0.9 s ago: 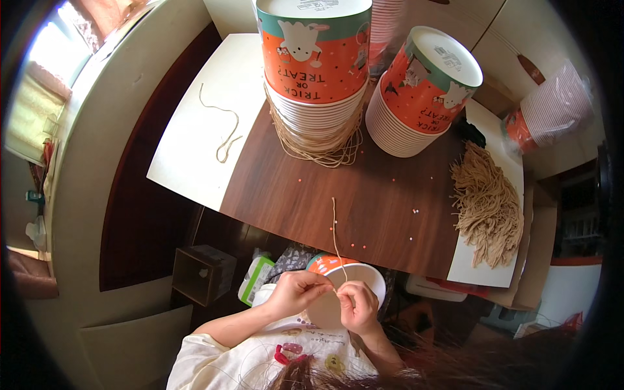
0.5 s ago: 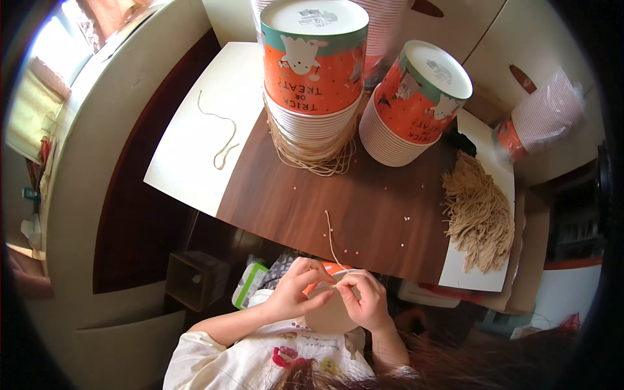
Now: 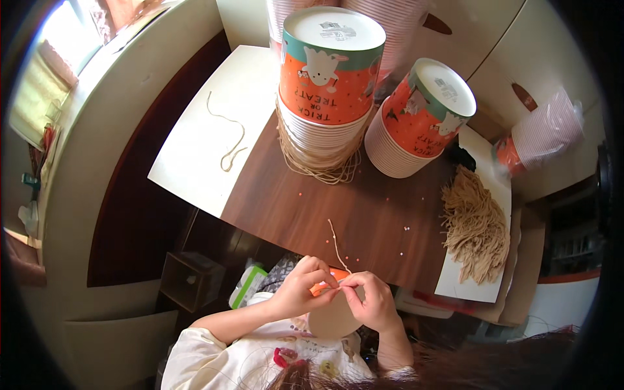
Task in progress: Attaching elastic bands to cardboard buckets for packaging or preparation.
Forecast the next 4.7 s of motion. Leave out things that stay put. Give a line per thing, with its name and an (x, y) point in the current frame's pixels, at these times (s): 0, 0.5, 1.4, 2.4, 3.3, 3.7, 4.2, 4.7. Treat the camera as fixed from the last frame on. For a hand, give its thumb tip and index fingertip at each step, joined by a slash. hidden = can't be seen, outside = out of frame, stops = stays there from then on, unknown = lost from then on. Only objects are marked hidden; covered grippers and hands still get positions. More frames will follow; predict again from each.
orange Halloween paper bucket with white interior: (331, 304) (335, 301) (335, 303) (332, 310) (382, 241) stops
tan twine handle string: (344, 265) (376, 272) (358, 304) (391, 296) (420, 260) (429, 235) (421, 219) (403, 196)
left hand: (333, 292)/(332, 285) (318, 299)/(317, 296) (315, 297)/(308, 295) (303, 289)/(299, 291) (395, 202)/(394, 188) (386, 289)/(394, 274) (377, 284)/(374, 279) (359, 298)/(367, 287)
right hand: (344, 287)/(349, 282) (367, 284)/(377, 289) (363, 309)/(368, 313) (410, 302)/(411, 295) (438, 319)/(441, 317) (427, 271)/(426, 268) (410, 273)/(430, 253) (381, 295)/(385, 289)

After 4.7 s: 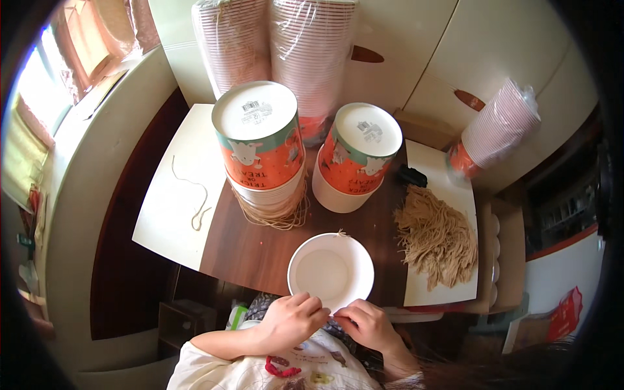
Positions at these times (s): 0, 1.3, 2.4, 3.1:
orange Halloween paper bucket with white interior: (331, 272) (337, 289) stops
tan twine handle string: (343, 234) (313, 259) stops
left hand: (318, 323)/(322, 314) (296, 327)/(309, 320) stops
right hand: (339, 318)/(340, 313) (328, 322)/(332, 320) stops

